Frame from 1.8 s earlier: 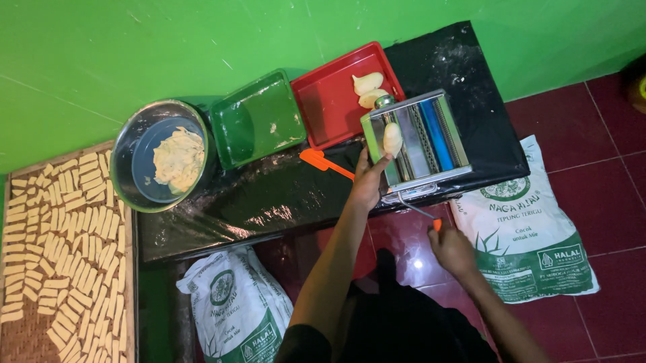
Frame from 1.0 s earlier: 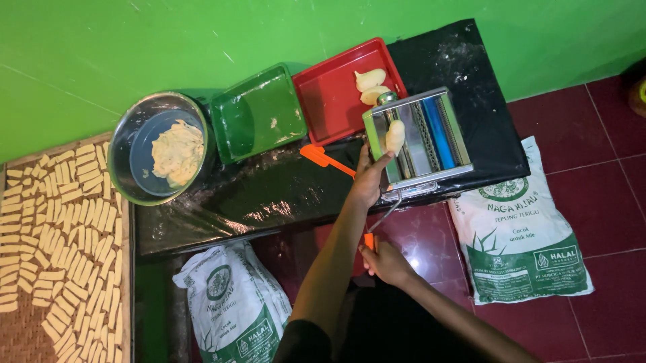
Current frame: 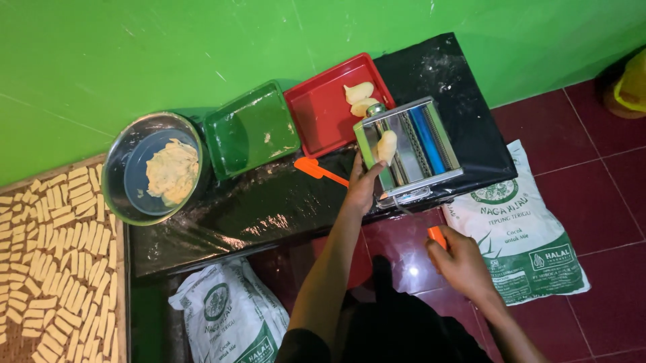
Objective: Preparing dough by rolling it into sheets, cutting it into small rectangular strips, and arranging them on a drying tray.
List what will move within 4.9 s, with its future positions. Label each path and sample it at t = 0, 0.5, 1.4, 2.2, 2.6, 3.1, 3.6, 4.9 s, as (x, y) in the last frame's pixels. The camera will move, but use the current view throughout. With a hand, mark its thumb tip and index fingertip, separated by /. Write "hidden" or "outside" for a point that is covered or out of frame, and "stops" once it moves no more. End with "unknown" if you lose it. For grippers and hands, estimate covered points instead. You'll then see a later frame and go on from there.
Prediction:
pasta machine crank with orange handle: (436, 236) (452, 223) (402, 233) (365, 250) (397, 246) (446, 234) (440, 226) (374, 247)
right hand: (432, 246)/(430, 253) (445, 231)/(447, 226) (394, 243)/(399, 240) (359, 263)/(360, 278) (391, 257)/(391, 264) (440, 243)/(437, 248) (431, 233)/(438, 228) (367, 256)/(366, 262)

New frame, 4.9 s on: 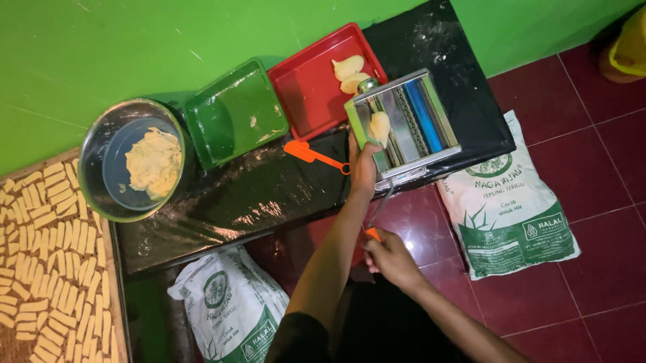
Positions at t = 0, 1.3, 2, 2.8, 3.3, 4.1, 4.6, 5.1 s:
pasta machine crank with orange handle: (372, 234) (430, 206) (371, 224) (388, 233) (444, 216) (411, 212) (371, 225) (374, 233)
right hand: (365, 243)/(364, 250) (422, 210)/(428, 215) (363, 230)/(366, 245) (382, 243)/(379, 247) (438, 224)/(441, 224) (406, 220)/(414, 221) (366, 232)/(367, 241) (371, 241)/(366, 248)

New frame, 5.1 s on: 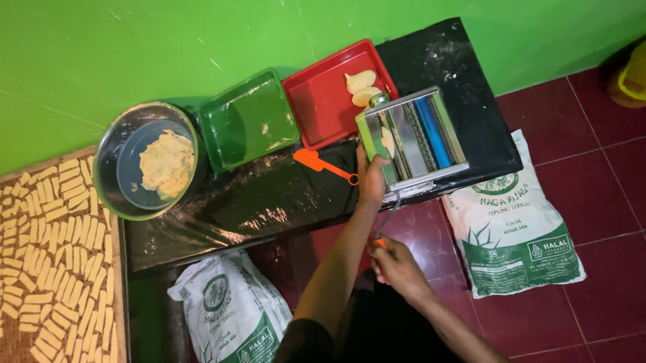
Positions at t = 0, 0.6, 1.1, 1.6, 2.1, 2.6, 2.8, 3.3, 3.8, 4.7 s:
pale dough piece: (388, 141) (393, 142) (390, 140) (393, 143) (396, 142) (398, 141) hidden hidden hidden (359, 154)
pasta machine crank with orange handle: (380, 244) (441, 236) (462, 218) (445, 225) (398, 236) (376, 245) (376, 246) (459, 223) (440, 221) (453, 221)
left hand: (382, 163)/(373, 137) (386, 165)/(376, 137) (385, 163)/(386, 151) (388, 166)/(380, 138) (392, 165)/(386, 139) (393, 164)/(385, 131) (391, 165)/(384, 133) (385, 162)/(381, 134) (354, 135)/(373, 134) (344, 154)/(342, 145)
right hand: (376, 252)/(371, 259) (436, 244)/(430, 247) (457, 224)/(451, 230) (438, 228)/(435, 236) (390, 241)/(389, 252) (367, 249)/(367, 261) (372, 255)/(368, 260) (449, 232)/(441, 232) (434, 227)/(429, 234) (445, 224)/(441, 220)

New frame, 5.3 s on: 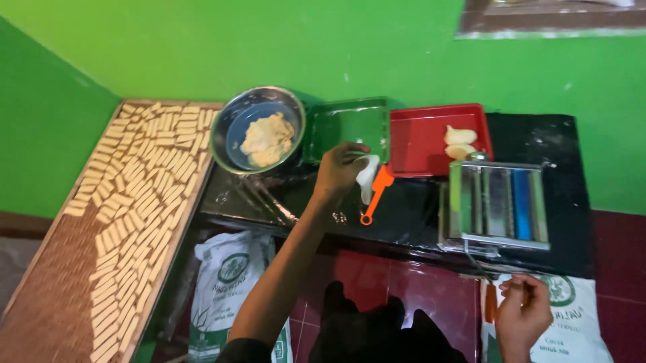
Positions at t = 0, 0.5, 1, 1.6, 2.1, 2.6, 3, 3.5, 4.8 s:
pale dough piece: (367, 176) (324, 190) (290, 197) (276, 186) (281, 190) (313, 200) (312, 199) (297, 201) (292, 204)
left hand: (363, 164)/(366, 152) (299, 165)/(307, 150) (258, 170)/(260, 162) (251, 157)/(255, 150) (238, 160)/(240, 155) (266, 198)/(266, 190) (264, 202)/(261, 195) (267, 197)/(263, 193) (292, 214)/(285, 198)
right hand: (515, 284)/(516, 279) (351, 188)/(332, 186) (334, 196)/(320, 198) (311, 190)/(298, 194) (323, 198)/(329, 195) (358, 198)/(360, 191) (362, 197)/(362, 192) (330, 199)/(331, 194) (339, 212)/(339, 193)

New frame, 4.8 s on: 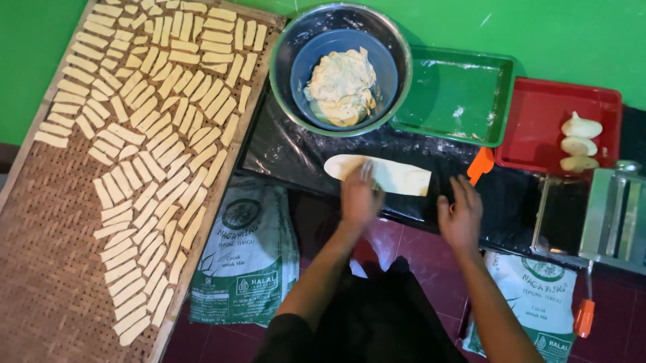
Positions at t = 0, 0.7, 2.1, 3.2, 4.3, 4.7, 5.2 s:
pale dough piece: (382, 174) (385, 175) (397, 172) (401, 174) outside outside outside
pasta machine crank with orange handle: (584, 317) (584, 317) (584, 317) (584, 317) (580, 306) (573, 299) (585, 305)
left hand: (380, 187)/(374, 165) (344, 167)/(346, 163) (369, 178)/(362, 153) (374, 159)/(367, 152) outside outside outside
right hand: (441, 199)/(450, 178) (456, 223)/(464, 207) (419, 195)/(432, 176) (487, 244)/(491, 234) (567, 305)/(568, 302) (566, 301)/(557, 297) (580, 310)/(568, 306)

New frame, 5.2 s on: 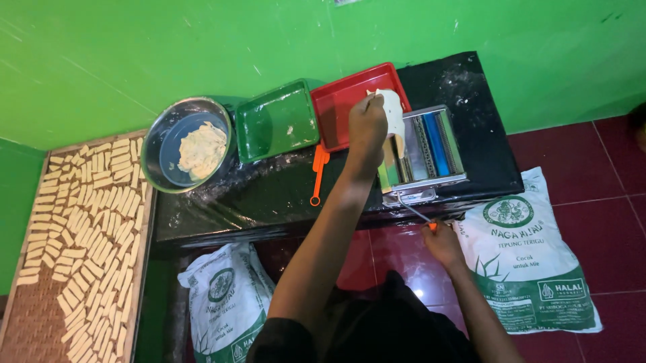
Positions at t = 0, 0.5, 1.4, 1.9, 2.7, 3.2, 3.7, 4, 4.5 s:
pale dough piece: (393, 119) (386, 122) (388, 124) (384, 128) stops
pasta machine crank with orange handle: (432, 226) (430, 227) (412, 229) (389, 234) (392, 234) (429, 226) (448, 225) (428, 228) (389, 233)
left hand: (380, 95)/(390, 98) (375, 98)/(375, 98) (375, 100)/(371, 101) (372, 102)/(367, 103) (378, 104)/(381, 111) (378, 104)/(382, 111) (380, 104)/(383, 111) (375, 106)/(378, 113) (378, 109)/(380, 115)
right hand: (423, 231)/(425, 234) (421, 231)/(423, 238) (405, 235)/(405, 244) (383, 235)/(381, 248) (378, 230)/(379, 237) (415, 226)/(416, 234) (438, 226)/(437, 236) (419, 229)/(421, 239) (385, 235)/(383, 246)

